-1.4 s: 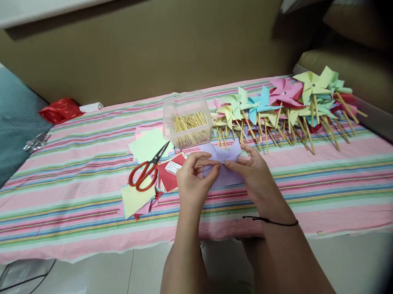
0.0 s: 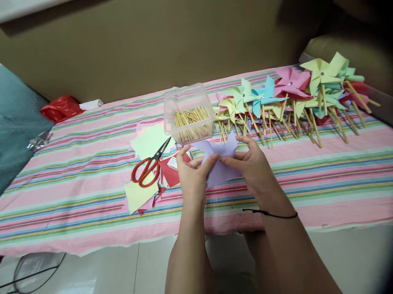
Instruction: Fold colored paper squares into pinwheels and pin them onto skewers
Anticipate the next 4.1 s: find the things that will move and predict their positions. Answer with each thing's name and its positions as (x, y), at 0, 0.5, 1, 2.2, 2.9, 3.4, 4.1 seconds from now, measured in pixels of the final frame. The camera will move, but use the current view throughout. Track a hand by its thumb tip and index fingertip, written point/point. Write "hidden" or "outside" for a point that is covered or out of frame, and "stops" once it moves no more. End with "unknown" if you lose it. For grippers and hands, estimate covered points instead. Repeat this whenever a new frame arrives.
purple paper pinwheel: (220, 159) (220, 159) (219, 158) (220, 161) (212, 158) (202, 149) (211, 147)
left hand: (219, 153)/(192, 146) (219, 154)/(190, 146) (218, 153)/(189, 146) (220, 160)/(198, 150) (210, 156)/(189, 149) (200, 148)/(179, 150) (211, 149)/(186, 151)
right hand: (221, 155)/(234, 139) (220, 155)/(233, 139) (221, 154)/(233, 137) (221, 158)/(236, 138) (232, 149)/(238, 133) (215, 162)/(211, 159) (215, 150)/(230, 144)

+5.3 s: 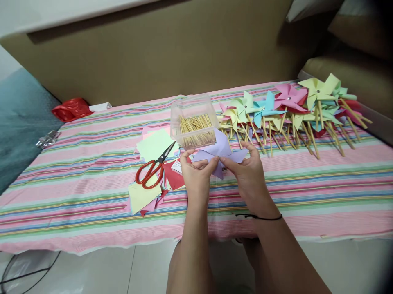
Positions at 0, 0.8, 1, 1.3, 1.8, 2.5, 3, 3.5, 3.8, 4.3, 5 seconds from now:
purple paper pinwheel: (220, 154) (223, 169) (219, 169) (188, 160) (193, 160) (208, 156) (215, 154) stops
small metal pin: hidden hidden hidden hidden hidden (235, 154) (221, 158) stops
left hand: (219, 155)/(195, 152) (223, 173)/(206, 156) (217, 171)/(200, 156) (187, 159)/(168, 155) (188, 161)/(169, 156) (207, 157)/(185, 154) (212, 156)/(189, 153) (217, 155)/(192, 151) stops
right hand: (222, 157)/(241, 141) (223, 173)/(232, 150) (223, 169)/(230, 147) (228, 158)/(227, 160) (224, 162)/(221, 169) (236, 150)/(241, 147) (227, 158)/(226, 156) (223, 157)/(223, 157) stops

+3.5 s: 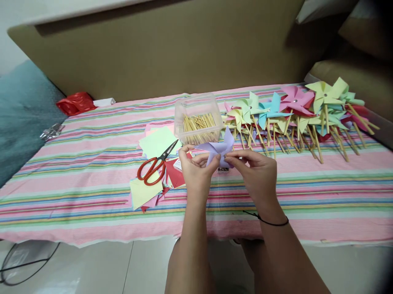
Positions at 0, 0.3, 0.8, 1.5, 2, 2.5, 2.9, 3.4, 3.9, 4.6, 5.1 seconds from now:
purple paper pinwheel: (220, 151) (219, 151) (219, 151) (219, 150) (219, 150) (220, 151) (222, 153) (223, 157) (225, 162) (225, 158) (194, 153)
left hand: (221, 155)/(196, 149) (222, 155)/(196, 149) (222, 155)/(196, 149) (222, 155)/(196, 149) (222, 155)/(197, 150) (222, 155)/(198, 150) (223, 156)/(198, 151) (224, 158)/(200, 151) (226, 160)/(202, 152) (226, 158)/(205, 149) (194, 153)/(176, 152)
right hand: (227, 157)/(227, 156) (225, 156)/(226, 158) (226, 157)/(226, 158) (226, 157)/(225, 157) (226, 157)/(225, 158) (226, 157)/(226, 159) (225, 158)/(238, 147) (226, 160)/(246, 134) (227, 161)/(248, 137) (228, 159)/(245, 137) (226, 147)/(238, 134)

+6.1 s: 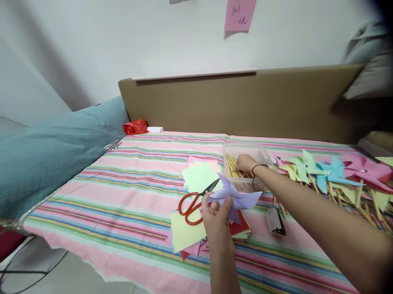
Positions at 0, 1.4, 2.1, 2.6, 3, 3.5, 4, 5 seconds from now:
purple paper pinwheel: (231, 197) (290, 227) (294, 235) (299, 236) (305, 238) (306, 240) (301, 242) (299, 241)
wooden skewer: hidden (303, 214) (314, 228) stops
left hand: (231, 196)/(215, 191) (294, 214)/(253, 190) (297, 221)/(256, 195) (296, 219)/(255, 197) (300, 220)/(260, 203) (298, 221)/(261, 203) (291, 215)/(260, 205) (287, 212)/(257, 204)
right hand: (231, 169)/(234, 168) (312, 225)/(303, 227) (317, 234)/(305, 228) (318, 237)/(310, 230) (321, 238)/(315, 230) (319, 239)/(316, 229) (318, 239)/(318, 229) (316, 238)/(312, 228)

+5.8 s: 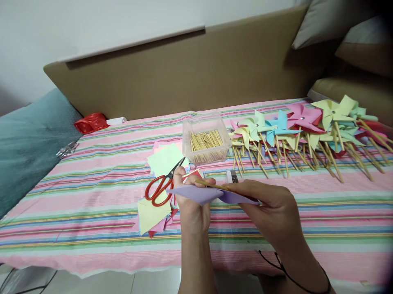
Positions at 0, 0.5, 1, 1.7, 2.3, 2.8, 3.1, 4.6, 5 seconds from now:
purple paper pinwheel: (216, 195) (220, 199) (218, 196) (182, 172) (283, 104) (276, 115) (276, 118) stops
wooden skewer: (226, 189) (230, 193) (230, 192) (217, 186) (288, 141) (284, 139) stops
small metal pin: hidden hidden hidden hidden (281, 104) (275, 115) stops
left hand: (205, 183)/(184, 174) (210, 191)/(187, 166) (206, 185)/(183, 168) (182, 170)/(173, 173) (178, 166)/(189, 158) stops
right hand: (231, 194)/(220, 187) (235, 196)/(226, 189) (230, 194)/(222, 189) (239, 197)/(237, 201) (292, 157)/(290, 159) (290, 151)/(288, 157) (291, 153)/(285, 157) unknown

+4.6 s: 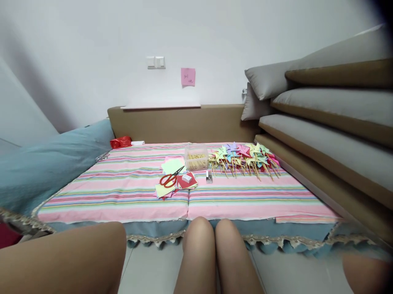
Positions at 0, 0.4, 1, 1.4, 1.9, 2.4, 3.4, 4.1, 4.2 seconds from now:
red paper square: (187, 181) (187, 181) (187, 181) (187, 181) (186, 184) (186, 180) (198, 174) stops
small white labeled packet: (187, 178) (187, 178) (187, 178) (187, 178) (188, 177) (195, 170) hidden hidden hidden

